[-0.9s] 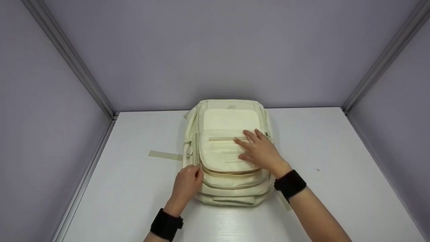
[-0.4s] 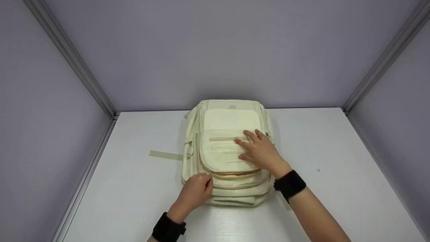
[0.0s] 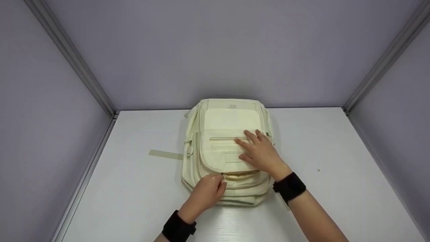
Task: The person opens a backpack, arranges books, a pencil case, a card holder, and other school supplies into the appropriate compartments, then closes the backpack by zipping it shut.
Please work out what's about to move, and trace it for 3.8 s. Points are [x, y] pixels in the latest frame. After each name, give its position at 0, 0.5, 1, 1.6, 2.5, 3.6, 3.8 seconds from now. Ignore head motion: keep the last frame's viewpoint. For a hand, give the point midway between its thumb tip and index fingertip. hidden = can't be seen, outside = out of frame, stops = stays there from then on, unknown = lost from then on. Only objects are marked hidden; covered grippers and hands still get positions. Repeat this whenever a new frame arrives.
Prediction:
left hand: [224, 184] [226, 177] [229, 180] [220, 166] stops
right hand: [238, 147] [229, 174] [226, 180] [232, 183] [247, 179] [273, 165] [275, 160]

